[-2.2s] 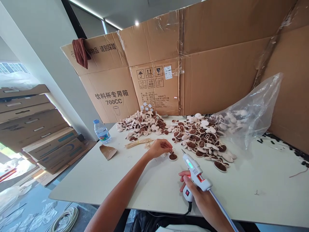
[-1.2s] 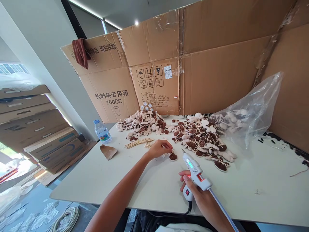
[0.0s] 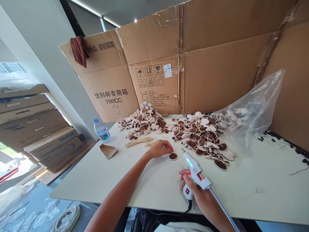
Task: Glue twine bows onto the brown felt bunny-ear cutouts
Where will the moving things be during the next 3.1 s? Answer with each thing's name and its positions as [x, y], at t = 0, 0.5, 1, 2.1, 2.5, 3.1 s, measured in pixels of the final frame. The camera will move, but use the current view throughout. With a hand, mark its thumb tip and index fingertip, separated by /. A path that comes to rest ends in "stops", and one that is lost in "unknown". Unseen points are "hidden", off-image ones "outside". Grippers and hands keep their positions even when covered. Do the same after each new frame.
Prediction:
left hand: [171, 151]/[172, 151] [171, 150]/[173, 150] [173, 154]/[174, 152] [176, 157]/[175, 151] stops

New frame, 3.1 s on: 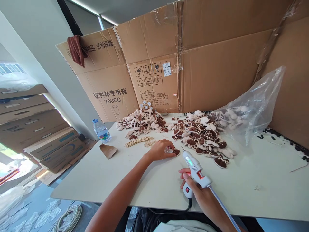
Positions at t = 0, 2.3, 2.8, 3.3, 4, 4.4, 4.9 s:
white hot glue gun: [195, 169] hidden hidden [201, 172] [199, 172] [197, 169] [197, 169]
left hand: [176, 155]/[174, 150] [147, 131]/[145, 124] [149, 128]/[145, 122] [150, 127]/[145, 118] [162, 144]/[166, 143] [164, 148]/[169, 147] [177, 158]/[176, 150]

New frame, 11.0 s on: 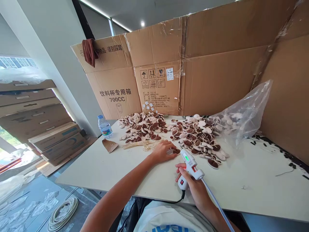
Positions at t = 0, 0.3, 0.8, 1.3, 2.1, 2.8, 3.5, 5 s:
brown felt bunny cutout: hidden hidden hidden hidden [157, 138] [156, 136] [161, 137] [174, 148]
left hand: [177, 155]/[177, 150] [177, 155]/[177, 151] [176, 157]/[174, 146] [178, 152]/[176, 144] [154, 137]/[155, 138] [157, 134]/[157, 134] [164, 139]/[163, 134] [174, 150]/[174, 146]
right hand: [181, 166]/[177, 167] [181, 166]/[178, 167] [181, 166]/[178, 166] [180, 170]/[175, 168] [180, 167]/[176, 167] [180, 168]/[176, 168] [180, 167]/[177, 167] [180, 167]/[177, 173]

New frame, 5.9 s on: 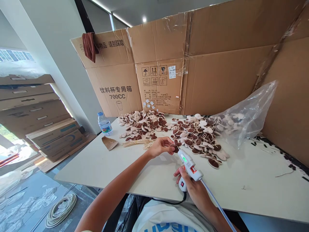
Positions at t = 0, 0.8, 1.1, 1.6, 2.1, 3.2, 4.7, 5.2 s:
brown felt bunny cutout: [175, 148] [175, 148] [176, 149] [176, 149] [176, 148] [172, 143] [172, 156] [172, 156]
left hand: [175, 149]/[173, 146] [175, 149]/[173, 146] [175, 149]/[173, 147] [175, 149]/[173, 146] [175, 149]/[173, 147] [174, 144]/[170, 143] [163, 149]/[165, 148] [164, 147]/[165, 146]

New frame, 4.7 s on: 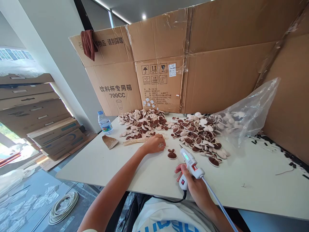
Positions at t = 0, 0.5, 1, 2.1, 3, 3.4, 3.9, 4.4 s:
twine bow: [161, 145] [163, 143] [164, 140] [167, 140] [172, 150] stops
left hand: [163, 147]/[165, 147] [164, 145]/[165, 145] [169, 141]/[168, 141] [169, 140]/[169, 139] [174, 149]/[174, 148] stops

